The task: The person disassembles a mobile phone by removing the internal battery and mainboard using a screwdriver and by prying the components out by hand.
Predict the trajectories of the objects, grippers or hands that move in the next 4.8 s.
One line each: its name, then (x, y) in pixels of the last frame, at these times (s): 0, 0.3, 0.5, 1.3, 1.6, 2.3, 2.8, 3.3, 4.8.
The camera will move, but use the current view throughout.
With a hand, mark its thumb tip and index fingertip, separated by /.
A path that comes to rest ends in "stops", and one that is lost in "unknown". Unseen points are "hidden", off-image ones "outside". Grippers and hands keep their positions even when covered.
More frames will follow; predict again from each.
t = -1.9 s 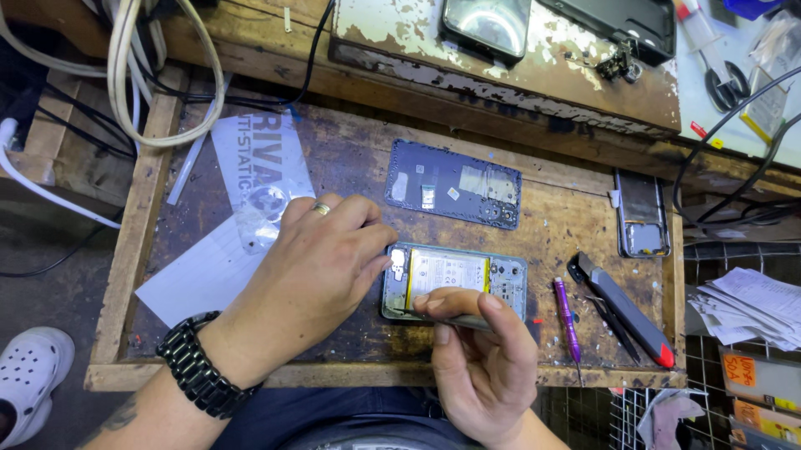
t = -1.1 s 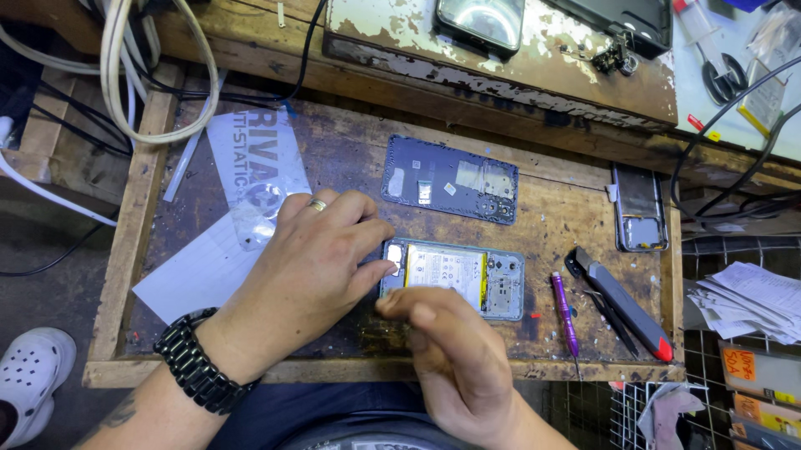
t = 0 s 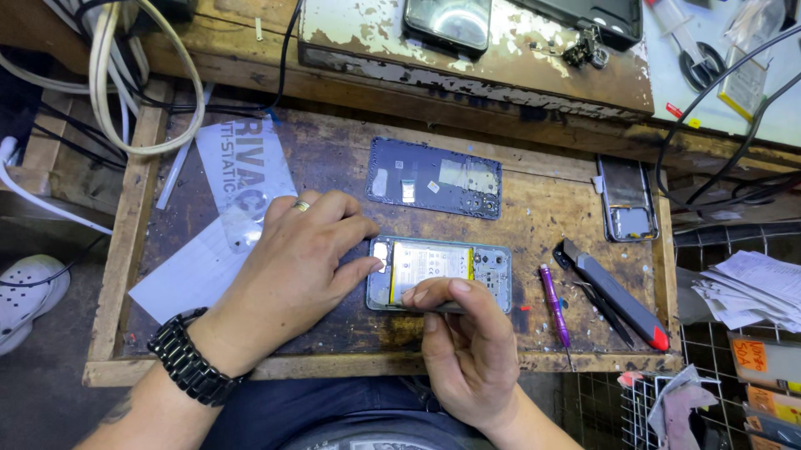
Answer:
opened smartphone body with battery: (438, 275) (436, 275) (435, 275) (438, 271) (437, 270) (438, 274) (446, 281) (459, 275) (459, 254)
silver precision screwdriver: (438, 307) (403, 306) (410, 307) (393, 302) (404, 306) (411, 309) (441, 323) (570, 297) (742, 323)
left hand: (376, 267)/(372, 238) (373, 268)/(371, 236) (377, 267)/(372, 235) (373, 266)/(370, 237) (375, 267)/(371, 236) (375, 269)/(370, 239) (380, 278)/(378, 235) (399, 320)/(428, 244) (500, 301)/(435, 170)
right hand: (433, 322)/(460, 285) (402, 329)/(409, 312) (403, 324)/(406, 301) (411, 321)/(410, 296) (408, 320)/(413, 297) (400, 325)/(413, 293) (418, 328)/(425, 288) (527, 306)/(567, 257) (530, 287)/(494, 256)

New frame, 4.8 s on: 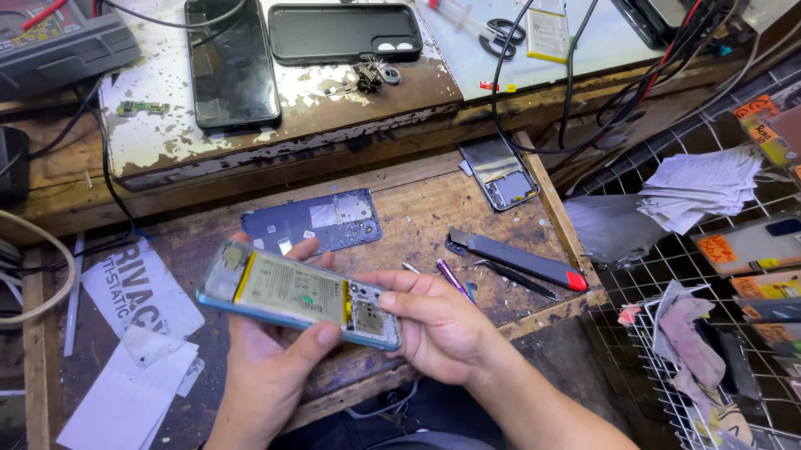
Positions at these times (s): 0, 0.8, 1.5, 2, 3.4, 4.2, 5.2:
opened smartphone body with battery: (300, 295) (317, 257) (322, 264) (336, 272) (338, 250) (309, 216) (294, 245)
left hand: (336, 323)/(248, 236) (361, 263)/(296, 211) (364, 266)/(292, 198) (372, 277)/(309, 206) (356, 283)/(312, 196) (309, 266)/(187, 185) (323, 269)/(301, 195)
right hand: (386, 292)/(355, 277) (368, 333)/(350, 296) (364, 329)/(349, 286) (377, 267)/(375, 207) (386, 240)/(370, 218) (393, 259)/(384, 216) (377, 298)/(361, 267)

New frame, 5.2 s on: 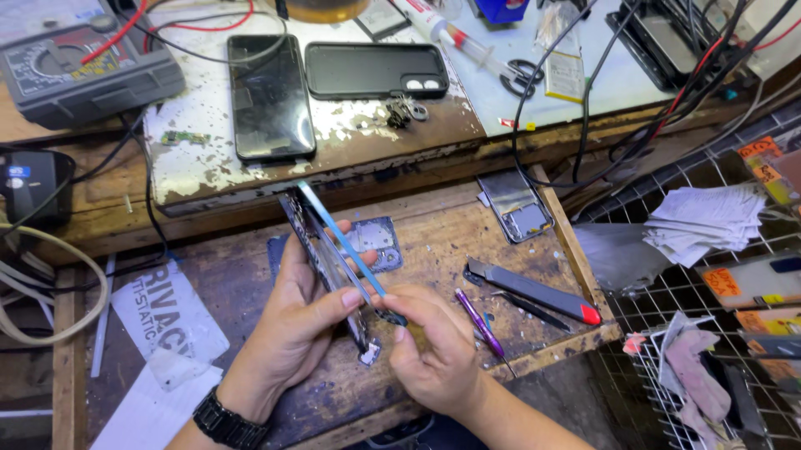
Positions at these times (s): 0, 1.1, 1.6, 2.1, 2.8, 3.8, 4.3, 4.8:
opened smartphone body with battery: (323, 273) (314, 302) (336, 309) (334, 312) (329, 314) (327, 303) (328, 301) (329, 309)
light blue phone midframe: (348, 250) (370, 230) stops
phone mainboard with copper foil: hidden (308, 244) (343, 256) (345, 265) (328, 256) (329, 266) (329, 260) (330, 259)
left hand: (353, 298)/(329, 223) (314, 282)/(347, 249) (344, 300)/(361, 277) (353, 316)/(364, 286) (325, 296)/(350, 275) (336, 304)/(345, 277) (341, 302)/(346, 272) (342, 296)/(349, 271)
right hand: (403, 327)/(391, 297) (397, 368)/(383, 333) (365, 292)/(366, 272) (365, 290)/(371, 283) (382, 304)/(373, 273) (366, 307)/(371, 253) (366, 285)/(365, 245) (361, 278)/(364, 244)

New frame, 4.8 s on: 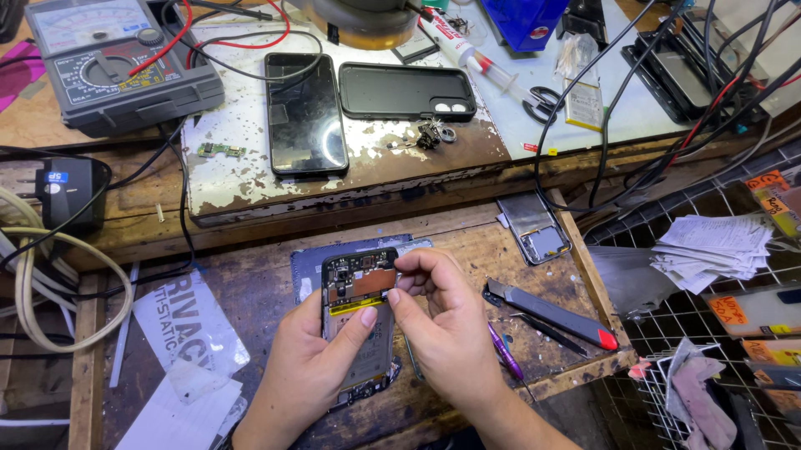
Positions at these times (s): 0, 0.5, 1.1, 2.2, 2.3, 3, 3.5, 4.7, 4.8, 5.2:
opened smartphone body with battery: (359, 326) (357, 330) (357, 332) (364, 328) (362, 327) (365, 333) (366, 331) (338, 329) (341, 327) (360, 345)
purple precision screwdriver: (504, 351) (504, 351) (504, 351) (504, 351) (504, 351) (504, 351) (504, 351) (504, 351) (495, 315) (517, 310)
phone mainboard with copper foil: (360, 276) (357, 273) (357, 271) (364, 281) (363, 280) (367, 283) (367, 282) (329, 278) (332, 276) (351, 292)
left hand: (371, 314)/(378, 289) (367, 311)/(371, 285) (366, 310)/(368, 285) (375, 322)/(375, 291) (373, 320)/(374, 289) (373, 326)/(376, 293) (371, 319)/(378, 292) (337, 304)/(349, 283) (339, 305)/(354, 284) (352, 315)/(369, 299)
right hand: (392, 296)/(396, 263) (389, 301)/(389, 275) (396, 307)/(399, 288) (385, 313)/(388, 298) (385, 314)/(388, 297) (381, 319)/(374, 301) (385, 318)/(377, 304) (500, 307)/(492, 296) (499, 339)/(495, 322) (510, 335)/(507, 307)

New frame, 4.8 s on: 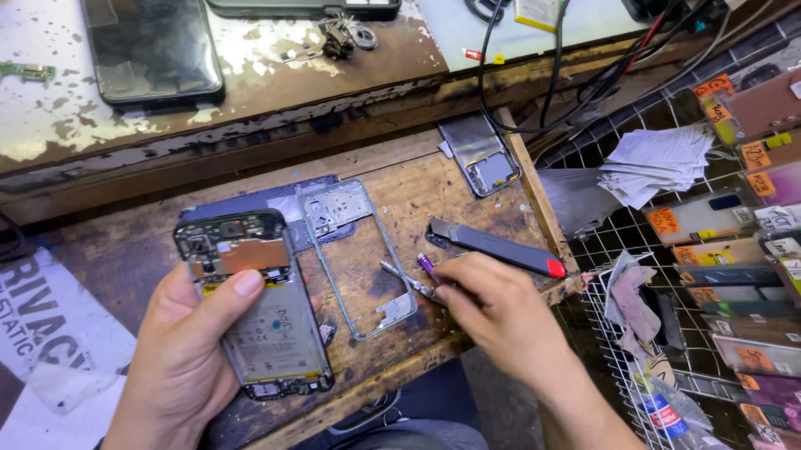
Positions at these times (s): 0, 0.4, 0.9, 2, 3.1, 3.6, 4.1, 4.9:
opened smartphone body with battery: (257, 306) (281, 325) (285, 336) (297, 341) (296, 325) (299, 322) (306, 328) (288, 288)
purple precision screwdriver: (434, 274) (458, 266) (418, 250) (416, 269) (420, 265) (357, 282) (363, 185) (416, 231)
phone mainboard with copper foil: (235, 247) (263, 264) (271, 267) (287, 279) (289, 275) (301, 275) (308, 274) (304, 324)
left hand: (249, 281)/(268, 252) (265, 292)/(289, 268) (269, 297)/(295, 272) (290, 306)/(311, 281) (304, 306)/(308, 281) (310, 304)/(313, 274) (318, 303)/(313, 262) (317, 325)/(308, 299)
right hand: (448, 292)/(444, 273) (459, 287)/(455, 257) (415, 259)/(422, 232) (421, 269)/(434, 247) (417, 268)/(452, 246) (346, 275)/(367, 250) (366, 190)/(372, 181) (422, 237)/(423, 218)

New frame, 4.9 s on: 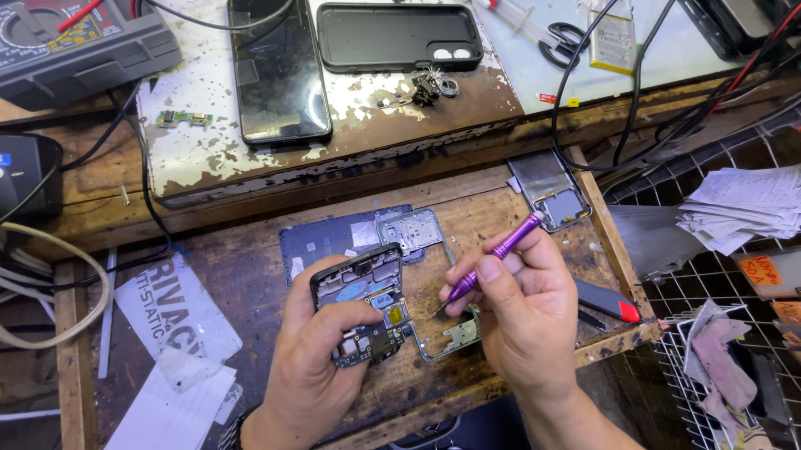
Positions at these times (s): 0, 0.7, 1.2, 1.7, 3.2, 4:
opened smartphone body with battery: (359, 300) (363, 314) (365, 323) (370, 351) (378, 350) (377, 354)
purple precision screwdriver: (494, 257) (511, 329) (501, 345) (522, 298) (457, 391) (446, 405)
phone mainboard with copper foil: (372, 336) (378, 349) (381, 353) (346, 338) (345, 361) (344, 369)
left hand: (382, 338)/(379, 312) (390, 338)/(377, 335) (396, 344)/(378, 345) (358, 339)/(337, 318) (333, 352)/(341, 336) (335, 361)/(348, 343)
right hand: (491, 262)/(491, 244) (492, 338)/(518, 307) (477, 349)/(508, 321) (519, 309)/(524, 285) (521, 424)/(511, 372) (536, 434)/(515, 387)

